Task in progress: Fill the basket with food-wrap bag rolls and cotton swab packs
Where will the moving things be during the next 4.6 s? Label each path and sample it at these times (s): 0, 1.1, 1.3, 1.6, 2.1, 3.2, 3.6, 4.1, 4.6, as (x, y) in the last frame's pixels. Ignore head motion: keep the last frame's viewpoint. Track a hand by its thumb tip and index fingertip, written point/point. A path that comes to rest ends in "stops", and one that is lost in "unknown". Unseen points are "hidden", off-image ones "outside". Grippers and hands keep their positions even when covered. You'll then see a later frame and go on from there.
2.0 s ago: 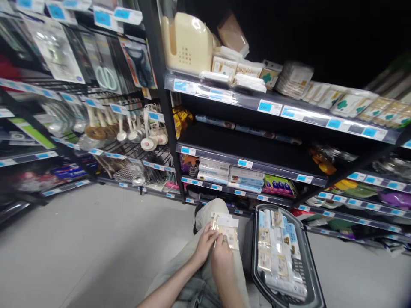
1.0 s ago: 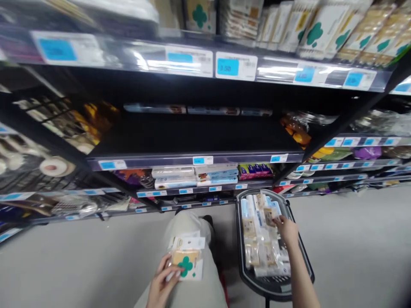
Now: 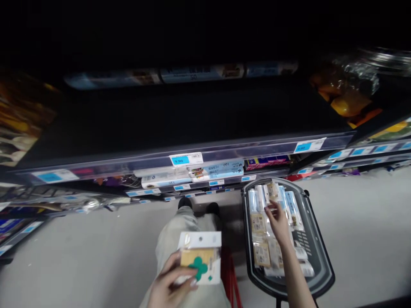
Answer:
cotton swab pack with green clover: (200, 259) (234, 247) (231, 246) (237, 263) (289, 214) hidden hidden hidden hidden
cotton swab pack with green clover: hidden hidden hidden hidden (235, 259) (241, 260) (230, 261) (273, 225) (273, 201)
left hand: (194, 282)/(194, 277) (233, 248)/(234, 253) (228, 243)/(231, 247) (233, 254)/(236, 256) (235, 264)/(237, 260) (235, 258)/(235, 235) (233, 277)/(236, 253) (236, 262)/(234, 250) (238, 256)/(239, 250)
right hand: (266, 209)/(270, 203) (229, 271)/(227, 255) (223, 271)/(225, 257) (246, 259)/(245, 252) (293, 220)/(296, 222) (246, 264)/(244, 252) (256, 261)/(251, 249) (273, 232)/(275, 235) (273, 211)/(276, 212)

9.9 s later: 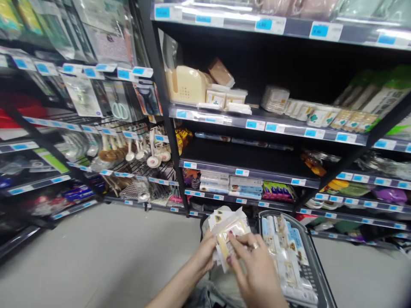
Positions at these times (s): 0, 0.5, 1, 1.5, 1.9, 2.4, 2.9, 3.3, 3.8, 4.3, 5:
cotton swab pack with green clover: (234, 237) (263, 259) (291, 233) (283, 228) hidden hidden hidden hidden hidden hidden hidden
cotton swab pack with green clover: hidden (237, 251) (237, 222) (238, 215) (250, 212) (288, 226) (243, 232) (246, 253) (294, 236) (284, 232) hidden
cotton swab pack with green clover: hidden hidden hidden hidden hidden (247, 222) (247, 228) (247, 232) (247, 237) (243, 225) (254, 224)
cotton swab pack with green clover: (217, 221) (234, 230) (233, 207) (234, 200) (243, 198) (237, 205) (235, 212) (243, 224) (244, 219) (239, 211) (249, 207)
left hand: (233, 236)/(233, 227) (239, 250)/(235, 236) (238, 218)/(233, 216) (240, 210)/(236, 209) (251, 211)/(248, 206) (248, 221)/(246, 213) (244, 232)/(245, 224) (249, 246)/(249, 237) (248, 234)/(247, 229) (244, 221)/(240, 220) (257, 219)/(254, 216)
right hand: (229, 254)/(227, 232) (269, 259)/(266, 248) (290, 233)/(292, 237) (289, 223)/(290, 230) (258, 213)/(258, 210) (279, 226)/(284, 224) (250, 233)/(254, 217) (251, 252)/(254, 251) (298, 235)/(300, 238) (281, 234)/(284, 237) (262, 227)/(264, 226)

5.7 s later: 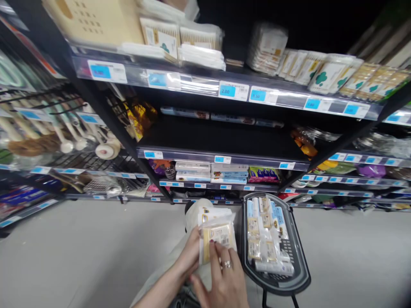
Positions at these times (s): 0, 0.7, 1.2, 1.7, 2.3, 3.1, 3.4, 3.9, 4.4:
cotton swab pack with green clover: (218, 240) (265, 223) (267, 215) (267, 213) hidden hidden hidden hidden hidden
cotton swab pack with green clover: hidden (204, 242) (200, 223) (203, 220) (216, 224) (214, 250) (213, 260) (240, 289) (275, 216)
cotton swab pack with green clover: hidden hidden hidden hidden hidden hidden hidden (221, 272) (210, 229)
cotton swab pack with green clover: (211, 215) (203, 219) (197, 206) (200, 204) (213, 206) (202, 231) (199, 238) (205, 223) (209, 213)
left hand: (221, 235)/(221, 225) (209, 238)/(207, 233) (206, 217)/(200, 218) (207, 215)/(202, 217) (218, 223)/(215, 217) (211, 255)/(214, 235) (208, 268)/(212, 240) (226, 287)/(234, 262) (212, 226)/(208, 221)
right hand: (200, 270)/(207, 246) (271, 221)/(273, 226) (266, 214)/(270, 216) (264, 213)/(267, 215) (239, 220)/(238, 217) (213, 274)/(211, 249) (215, 271)/(204, 255) (236, 281)/(243, 275) (279, 213)/(281, 215)

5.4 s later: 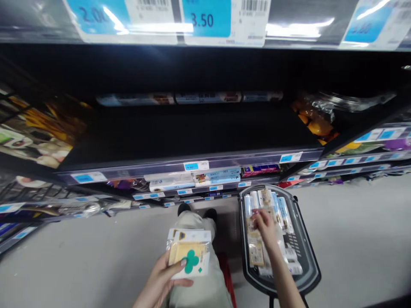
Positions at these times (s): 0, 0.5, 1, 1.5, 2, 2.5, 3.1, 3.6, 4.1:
cotton swab pack with green clover: (189, 258) (208, 284) outside outside (236, 306) (271, 215) (268, 215) hidden hidden
cotton swab pack with green clover: (186, 236) (177, 287) (186, 307) (183, 306) outside (182, 274) (193, 257) outside outside
left hand: (190, 259)/(189, 247) (183, 292)/(189, 274) outside outside outside/(201, 305) (180, 279)/(183, 264) (190, 263)/(193, 253) outside outside
right hand: (257, 210)/(254, 213) (224, 288)/(226, 287) outside outside (248, 294)/(251, 297) (274, 214)/(278, 216) (271, 209)/(274, 213) outside/(196, 281) outside

